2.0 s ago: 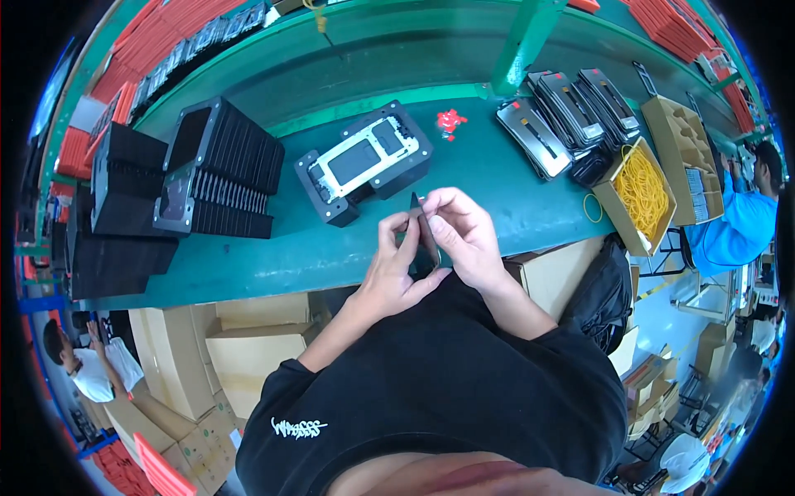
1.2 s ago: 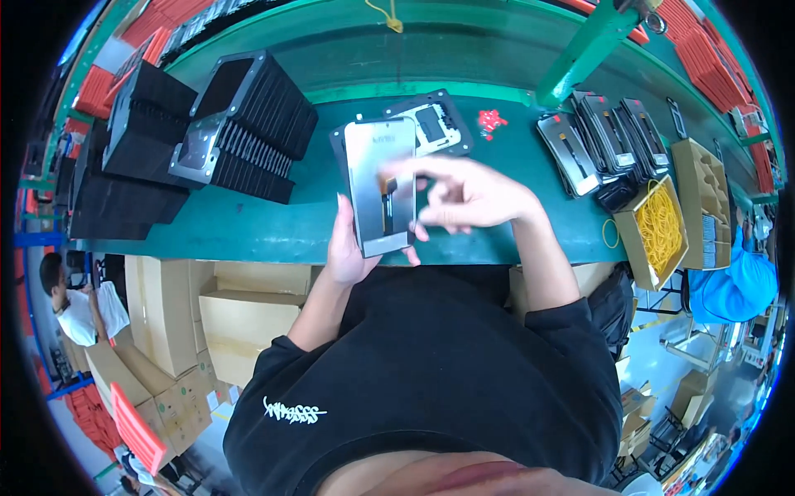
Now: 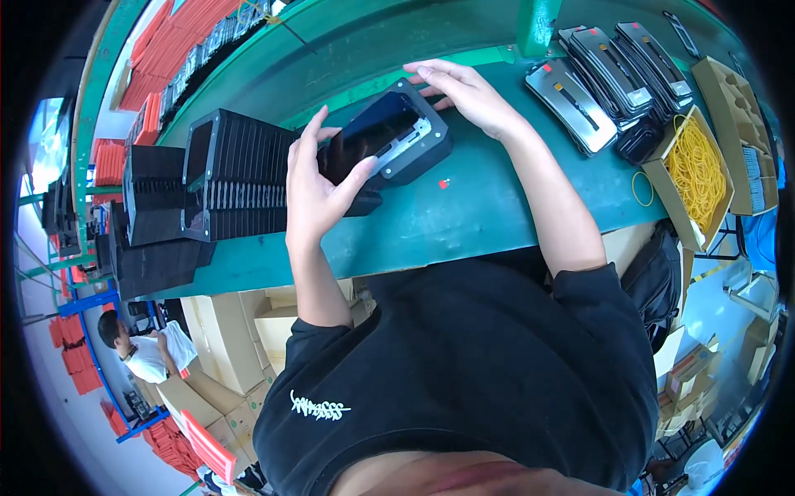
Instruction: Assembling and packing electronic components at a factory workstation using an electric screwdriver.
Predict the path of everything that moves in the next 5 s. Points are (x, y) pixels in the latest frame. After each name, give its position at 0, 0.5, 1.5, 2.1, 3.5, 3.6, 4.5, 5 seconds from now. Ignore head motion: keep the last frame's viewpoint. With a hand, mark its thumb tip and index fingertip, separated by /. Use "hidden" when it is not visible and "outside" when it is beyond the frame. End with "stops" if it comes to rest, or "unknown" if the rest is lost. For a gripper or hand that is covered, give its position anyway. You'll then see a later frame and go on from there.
phone screen panel: (369, 134) (383, 113) (381, 135) (377, 145) (370, 147) (372, 146) (194, 213) (188, 206)
black fixture tray: (391, 143) (391, 143) (391, 143) (391, 143) (377, 148) (377, 147) (198, 214) (190, 210)
stack of black fixture trays: (410, 164) (410, 164) (410, 164) (410, 164) (410, 164) (410, 164) (410, 164) (389, 145)
thin tool on yellow elastic cord: (294, 35) (294, 35) (294, 35) (294, 35) (361, 204) (360, 204) (360, 149) (349, 19)
left hand: (371, 162)/(324, 110) (386, 145)/(335, 95) (380, 166)/(332, 114) (354, 183)/(335, 144) (371, 197)/(355, 155) (372, 197)/(353, 154) (215, 207)/(178, 202) (300, 133)/(336, 125)
right hand: (422, 68)/(406, 67) (419, 73)/(404, 71) (411, 117)/(404, 75) (426, 118)/(414, 95) (396, 208)/(415, 219) (393, 208)/(412, 218) (415, 103)/(419, 124) (427, 75)/(419, 62)

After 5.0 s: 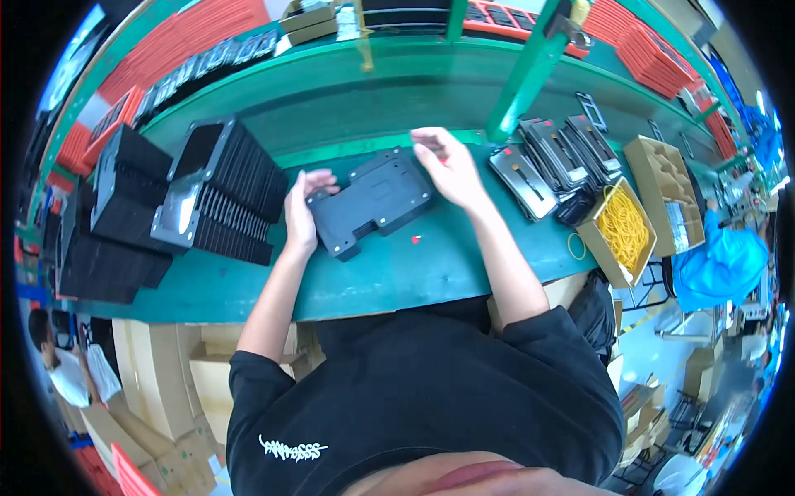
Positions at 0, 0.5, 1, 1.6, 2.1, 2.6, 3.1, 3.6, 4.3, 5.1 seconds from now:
stack of black fixture trays: (370, 202) (374, 203) (376, 205) (374, 204) (387, 194) (394, 171) (405, 165) (408, 161) (400, 175) (391, 183)
large cardboard box: (217, 391) (217, 391) (217, 391) (217, 391) (217, 391) (217, 391) (237, 413) (232, 406) (241, 394) (251, 398)
left hand: (297, 172)/(325, 175) (302, 166)/(339, 185) (304, 167)/(338, 188) (304, 166)/(334, 188) (279, 243)/(288, 236) (248, 406)/(233, 410) (247, 389)/(250, 406) (230, 319)/(214, 339) (252, 379)/(252, 390) (345, 399)/(334, 421)
right hand: (420, 146)/(413, 135) (410, 161)/(392, 160) (412, 157)/(394, 157) (408, 159)/(391, 156) (427, 155)/(415, 135) (445, 135)/(422, 125) (457, 132)/(432, 130) (461, 132)/(434, 127) (456, 139)/(430, 136) (452, 146)/(424, 144)

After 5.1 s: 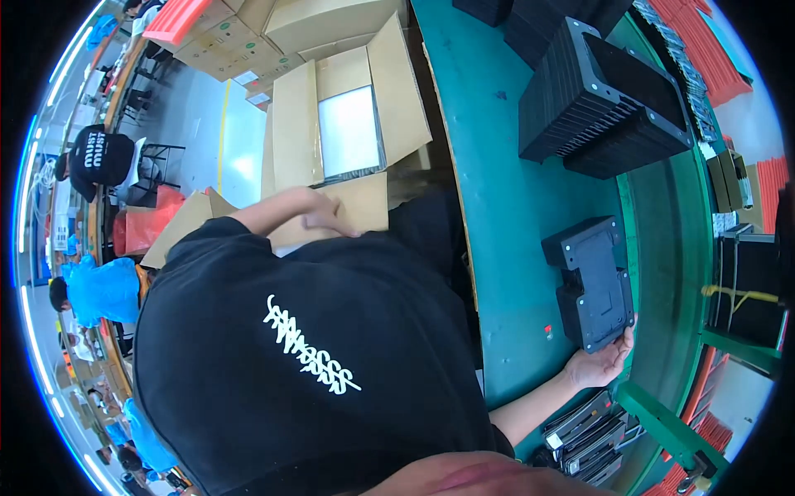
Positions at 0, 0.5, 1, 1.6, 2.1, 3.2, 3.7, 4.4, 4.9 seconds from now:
stack of black fixture trays: (591, 283) (592, 285) (594, 288) (591, 290) (595, 293) hidden hidden (605, 270) (598, 277)
large cardboard box: (348, 134) (346, 126) (326, 129) (340, 120) (327, 115) stops
white foam sheet: (348, 133) (348, 133) (348, 133) (336, 132) (328, 118) (144, 277) (222, 296) (228, 287) (216, 273)
left hand: (354, 237)/(323, 221) (337, 136)/(331, 134) (259, 163)/(253, 155) (278, 101)/(293, 111) (261, 62)/(277, 70) (109, 266)/(106, 258) (196, 297)/(188, 293) (202, 278)/(184, 291) (168, 225)/(154, 212)

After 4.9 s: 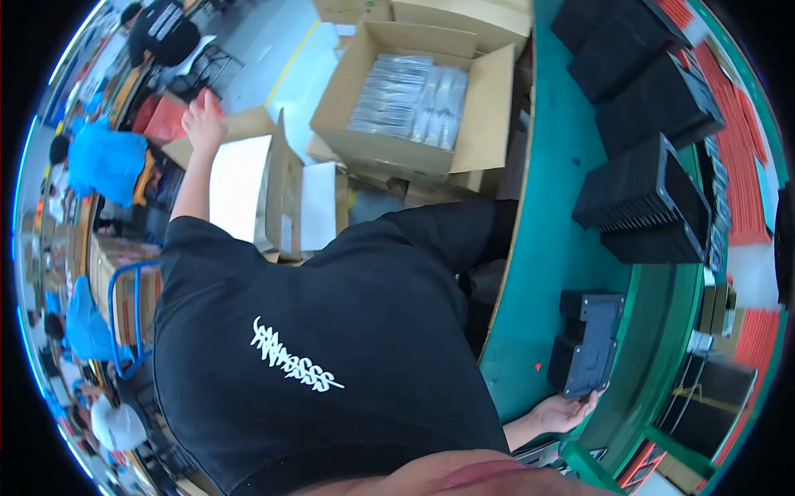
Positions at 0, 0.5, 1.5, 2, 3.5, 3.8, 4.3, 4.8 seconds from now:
stack of black fixture trays: (586, 343) (583, 346) (604, 367) (601, 368) (647, 389) stops
bundle of bubble-wrapped screens: hidden hidden hidden (423, 112) (561, 360) (552, 416) (565, 352) (583, 350)
yellow rubber band: hidden hidden hidden hidden hidden (541, 409) (559, 346) (591, 324)
left hand: (218, 116)/(211, 96) (438, 126)/(433, 117) (433, 116)/(428, 96) (437, 127)/(426, 105) (545, 319)/(580, 296) (585, 363)/(592, 356) (586, 323)/(579, 344) (618, 321)/(608, 346)
right hand: (588, 411)/(598, 391) (579, 416)/(586, 401) (588, 388)/(582, 376) (587, 388)/(584, 376) (541, 361)/(562, 360) (532, 413)/(560, 418) (550, 384)/(566, 396) (530, 410)/(531, 416)

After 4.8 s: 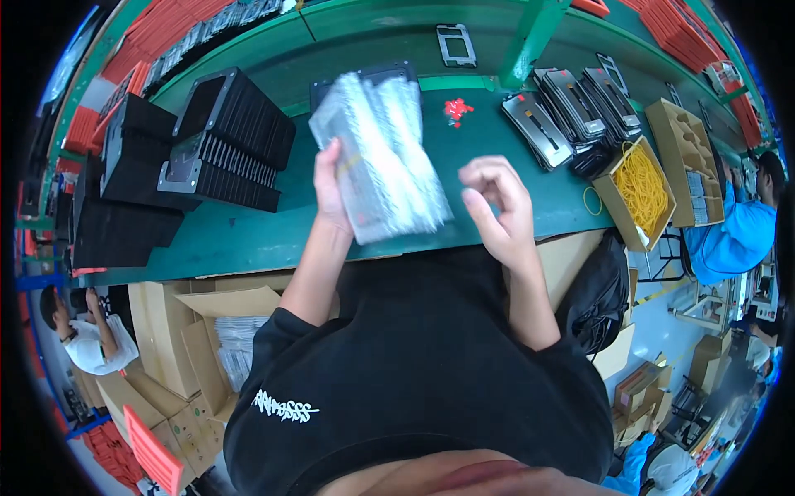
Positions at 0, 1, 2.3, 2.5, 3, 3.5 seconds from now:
bundle of bubble-wrapped screens: (379, 155) (366, 148) (370, 159) (403, 167) (385, 156) (376, 148)
yellow rubber band: (349, 164) (498, 165) hidden hidden hidden hidden
left hand: (331, 139)/(366, 124) (319, 138)/(351, 118) (381, 197)/(340, 144) (416, 214)/(361, 138) (405, 210)/(359, 135) (400, 227)/(374, 148)
right hand: (455, 200)/(462, 195) (477, 195)/(489, 213) (544, 156)/(566, 119) (410, 208)/(432, 116) (419, 214)/(431, 136) (388, 200)/(409, 100)

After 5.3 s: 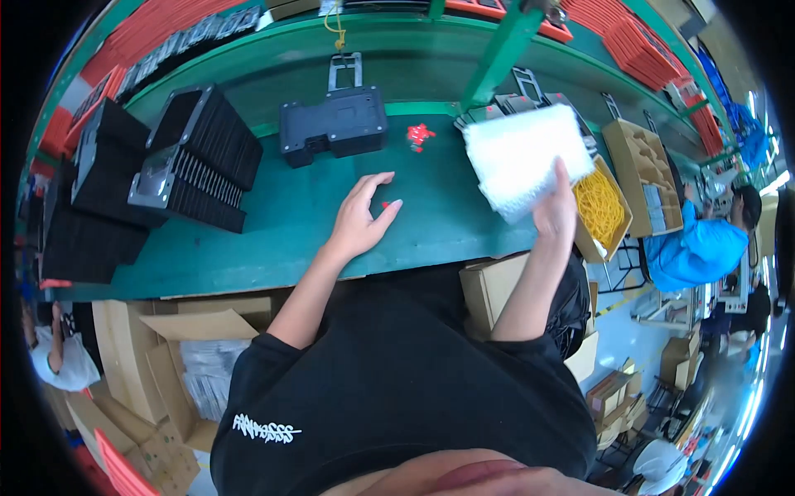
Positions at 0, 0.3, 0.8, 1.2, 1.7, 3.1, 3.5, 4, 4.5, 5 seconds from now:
stack of black fixture trays: (333, 125) (333, 125) (333, 125) (333, 125) (333, 125) (337, 143) (336, 148) (341, 156) (363, 181) (363, 181)
bundle of bubble-wrapped screens: (528, 159) (441, 191) (157, 380) (245, 369) (225, 358) hidden hidden hidden hidden hidden
silver phone mid-frame: (345, 72) (345, 72) (345, 72) (345, 72) (345, 72) (351, 121) (336, 137) (336, 147) (362, 175) (362, 175)
phone screen panel: (496, 146) (496, 146) (496, 146) (496, 146) (496, 146) (496, 146) (496, 146) (496, 146) (496, 135) (399, 222)
left hand: (397, 206)/(389, 172) (428, 238)/(401, 160) (154, 385)/(147, 382) (243, 356)/(233, 373) (227, 344)/(220, 353) (328, 179)/(283, 104) (329, 181)/(304, 123) (318, 195)/(310, 156) (317, 230)/(298, 183) (421, 261)/(400, 190)
right hand: (558, 160)/(551, 149) (468, 201)/(464, 176) (358, 239)/(352, 226) (363, 236)/(358, 229) (378, 223)/(373, 219) (378, 107)/(388, 104) (365, 137)/(381, 116) (359, 150)/(386, 111) (499, 162)/(505, 144) (415, 231)/(412, 215)

